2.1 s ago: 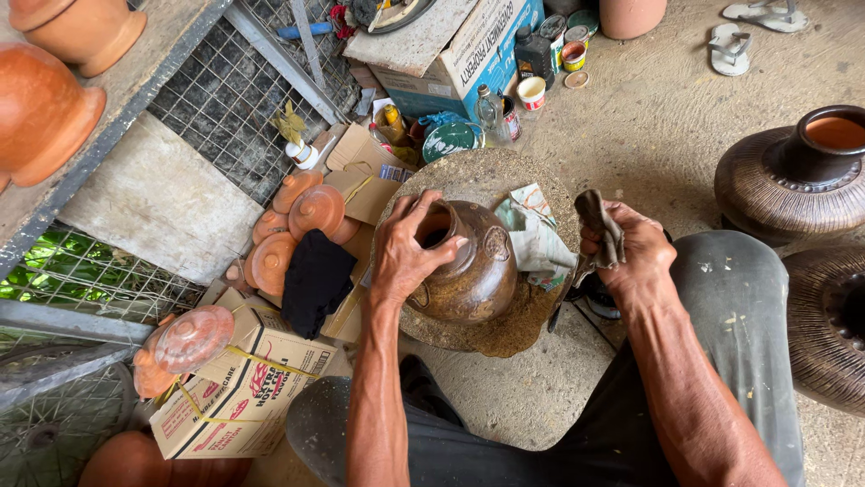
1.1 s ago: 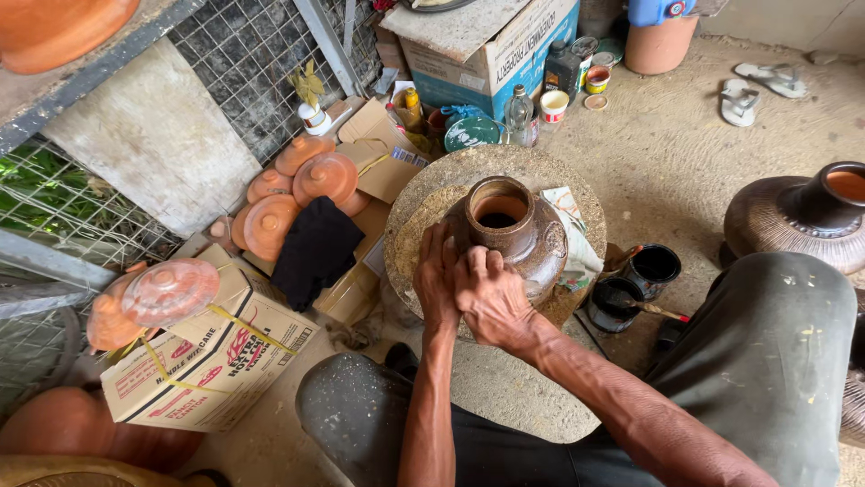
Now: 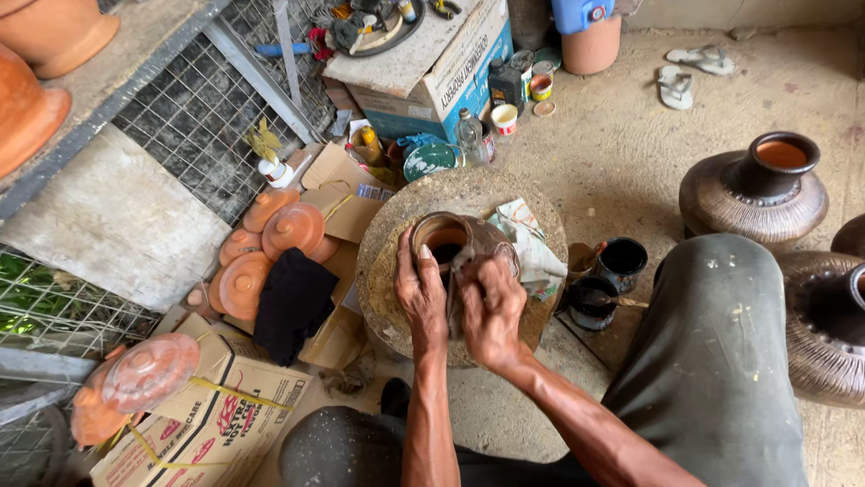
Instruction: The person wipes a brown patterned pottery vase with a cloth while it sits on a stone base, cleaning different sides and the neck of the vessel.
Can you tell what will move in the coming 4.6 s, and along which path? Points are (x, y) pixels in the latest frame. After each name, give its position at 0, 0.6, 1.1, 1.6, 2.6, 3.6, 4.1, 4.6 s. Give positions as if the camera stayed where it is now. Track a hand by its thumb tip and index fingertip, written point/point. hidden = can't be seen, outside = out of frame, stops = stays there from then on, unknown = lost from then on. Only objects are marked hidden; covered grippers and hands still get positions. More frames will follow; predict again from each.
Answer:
small gray-brown rag: (466, 260) (463, 267) (475, 269) (481, 274) (495, 284) (481, 235) (478, 261) (542, 273)
left hand: (423, 248)/(411, 226) (419, 245)/(406, 223) (420, 248)/(412, 224) (420, 247)/(413, 222) (443, 238)/(408, 221) (462, 241)/(406, 215) (463, 242)/(403, 216) (472, 225)/(417, 203)
right hand: (478, 274)/(475, 286) (477, 274)/(476, 282) (479, 291)/(475, 281) (497, 262)/(489, 252) (505, 304)/(497, 288) (493, 251)/(490, 255) (505, 276)/(488, 281) (552, 259)/(539, 260)

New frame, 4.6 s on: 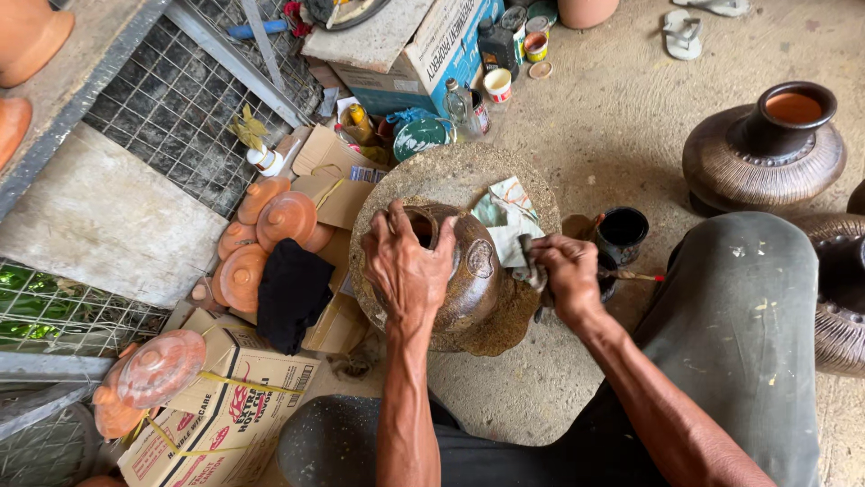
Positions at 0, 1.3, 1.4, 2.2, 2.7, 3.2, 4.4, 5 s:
brown patterned pottery vase: (454, 265) (401, 261) (399, 263) (396, 268) (399, 276) (397, 272) (383, 274) (388, 283)
small gray-brown rag: (532, 264) (447, 268) (437, 268) (448, 262) (456, 279) (449, 273) (440, 270) (466, 285)
left hand: (453, 223)/(395, 203) (367, 225)/(340, 213) (365, 230)/(338, 219) (358, 237)/(327, 223) (356, 238)/(323, 225) (356, 241)/(323, 229) (332, 256)/(306, 251) (327, 263)/(301, 260)
right hand: (542, 248)/(529, 251) (462, 257)/(455, 267) (459, 256)/(446, 260) (456, 271)/(451, 274) (455, 292)/(449, 287) (462, 279)/(452, 285) (454, 294)/(452, 296) (473, 285)/(464, 297)

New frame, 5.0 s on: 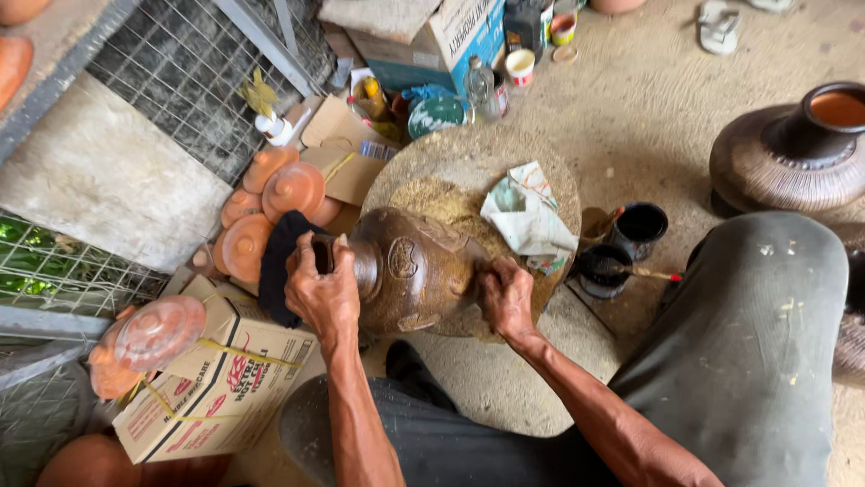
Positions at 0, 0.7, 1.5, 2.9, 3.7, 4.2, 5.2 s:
small gray-brown rag: (481, 276) (479, 260) (476, 260) (489, 286) (480, 254) (471, 275) (476, 290)
left hand: (342, 245)/(314, 239) (326, 258)/(301, 248) (317, 264)/(299, 249) (311, 277)/(298, 259) (314, 284)/(302, 268) stops
right hand: (489, 276)/(478, 288) (489, 255)/(473, 263) (489, 258)/(472, 258) (502, 283)/(489, 290) (491, 255)/(482, 262) (478, 279)/(473, 284) (486, 282)/(478, 284)

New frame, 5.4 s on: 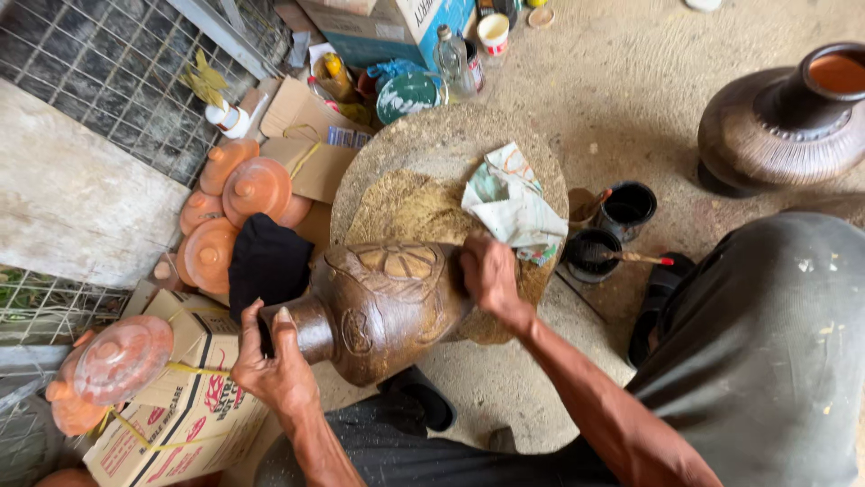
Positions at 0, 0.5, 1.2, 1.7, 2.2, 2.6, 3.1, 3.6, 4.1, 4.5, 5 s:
brown patterned pottery vase: (378, 306) (396, 307) (414, 283) (389, 282) (381, 298) (379, 306) (399, 303) (417, 282) (479, 268) (464, 280) (459, 292)
small gray-brown rag: (459, 265) (503, 275) (507, 271) (469, 283) (408, 312) (420, 312) (441, 260) (496, 309) (584, 252) (575, 260) (485, 291)
left hand: (281, 316)/(265, 299) (305, 314)/(282, 294) (329, 279)/(298, 254) (315, 279)/(295, 264) (330, 282)/(296, 269) (344, 277)/(304, 268) (368, 266)/(325, 250) (388, 247)/(341, 225) (489, 219)/(455, 169) (469, 240)/(437, 190) (479, 255)/(446, 209)
right hand: (476, 273)/(468, 277) (495, 255)/(489, 259) (506, 259)/(500, 262) (478, 277)/(469, 280) (411, 322)/(396, 315) (420, 339)/(406, 316) (458, 277)/(457, 283) (504, 283)/(502, 305) (600, 227)/(592, 225) (583, 230)/(575, 235) (493, 320)/(495, 319)

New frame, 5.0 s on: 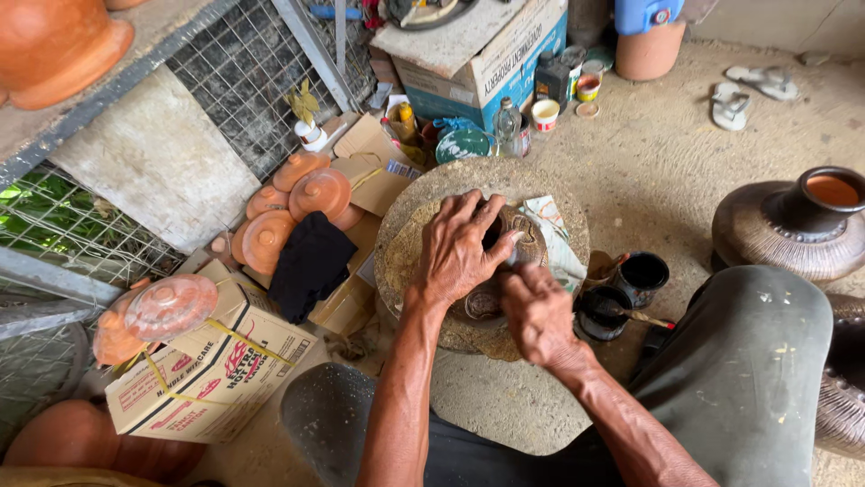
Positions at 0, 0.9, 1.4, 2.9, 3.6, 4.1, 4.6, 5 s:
small gray-brown rag: (511, 273) (564, 271) (574, 283) (481, 274) (479, 278) (514, 260) (480, 283) (515, 283)
left hand: (517, 233)/(500, 194) (511, 231)/(498, 197) (498, 224)/(483, 196) (442, 218)/(452, 192) stops
right hand: (513, 298)/(514, 298) (574, 261)/(563, 266) (590, 259)/(573, 258) (498, 304)/(495, 289) (500, 296)/(487, 282) (514, 277)/(512, 287) (494, 306)/(492, 292) (502, 301)/(489, 280)

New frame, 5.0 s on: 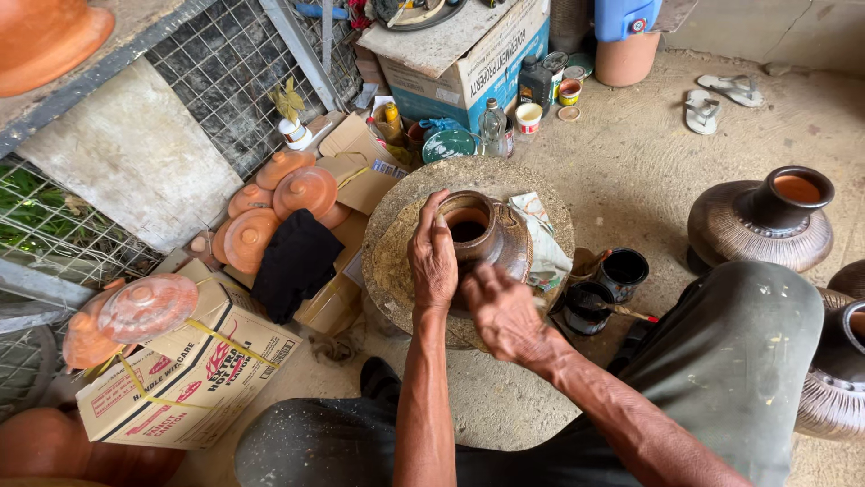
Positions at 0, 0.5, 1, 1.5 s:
small gray-brown rag: (509, 277) (549, 277) (587, 277) (548, 289)
left hand: (437, 218)/(447, 191) (443, 220)/(451, 192) (427, 265)/(401, 234) (469, 291)/(449, 273)
right hand: (496, 296)/(483, 275) (519, 279)/(507, 270) (600, 248)/(585, 251) (555, 269)/(546, 270)

